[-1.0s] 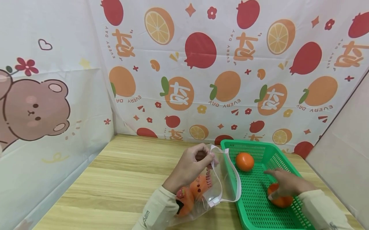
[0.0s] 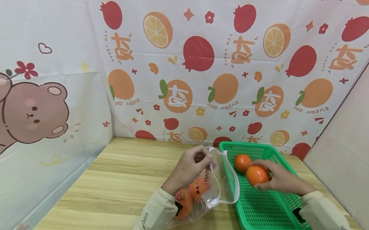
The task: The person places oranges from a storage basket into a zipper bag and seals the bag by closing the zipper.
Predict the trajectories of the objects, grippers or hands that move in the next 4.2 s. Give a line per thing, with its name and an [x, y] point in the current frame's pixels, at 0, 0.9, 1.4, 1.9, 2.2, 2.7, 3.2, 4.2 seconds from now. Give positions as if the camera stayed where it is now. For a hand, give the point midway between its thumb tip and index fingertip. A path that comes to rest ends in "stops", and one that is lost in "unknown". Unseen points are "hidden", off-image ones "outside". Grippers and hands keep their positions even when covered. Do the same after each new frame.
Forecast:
orange: [258, 176] [238, 168] [230, 175] [221, 181] [218, 183] [212, 182] [208, 182] [204, 180]
right hand: [242, 178] [229, 166] [219, 174] [207, 181] [201, 180] [202, 178] [203, 174] [202, 170]

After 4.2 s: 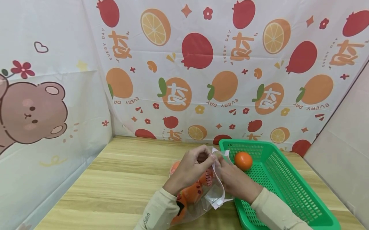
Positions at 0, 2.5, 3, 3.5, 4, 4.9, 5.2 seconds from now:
orange: [243, 161] [243, 161] [243, 161] [243, 161] [241, 161] [242, 152] [245, 148]

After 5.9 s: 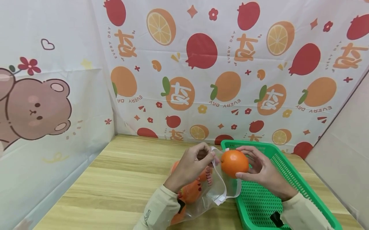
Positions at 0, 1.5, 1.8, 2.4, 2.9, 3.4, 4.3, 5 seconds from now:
clear plastic zipper bag: [204, 188] [203, 189] [203, 189] [201, 186] [201, 183] [203, 183] [202, 174] [205, 168]
orange: [235, 164] [217, 184] [215, 184] [212, 182] [216, 176] [215, 172] [206, 160] [204, 160]
left hand: [206, 156] [206, 157] [206, 157] [203, 153] [199, 148] [196, 145] [181, 136] [168, 128]
right hand: [228, 160] [203, 184] [202, 185] [208, 174] [209, 172] [211, 180] [216, 151] [221, 142]

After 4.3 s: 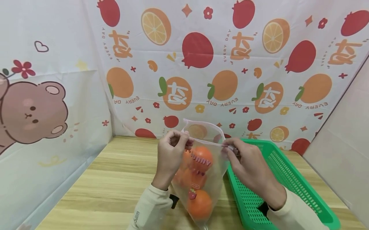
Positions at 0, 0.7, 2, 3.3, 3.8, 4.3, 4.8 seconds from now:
clear plastic zipper bag: [199, 174] [202, 168] [199, 167] [202, 167] [201, 169] [200, 169] [198, 166]
orange: [201, 159] [200, 160] [200, 163] [218, 171] [219, 172] [219, 172] [217, 169]
left hand: [178, 136] [165, 129] [148, 134] [224, 137] [182, 137] [152, 137] [162, 148]
right hand: [213, 150] [218, 141] [227, 138] [231, 135] [233, 136] [233, 135] [227, 139]

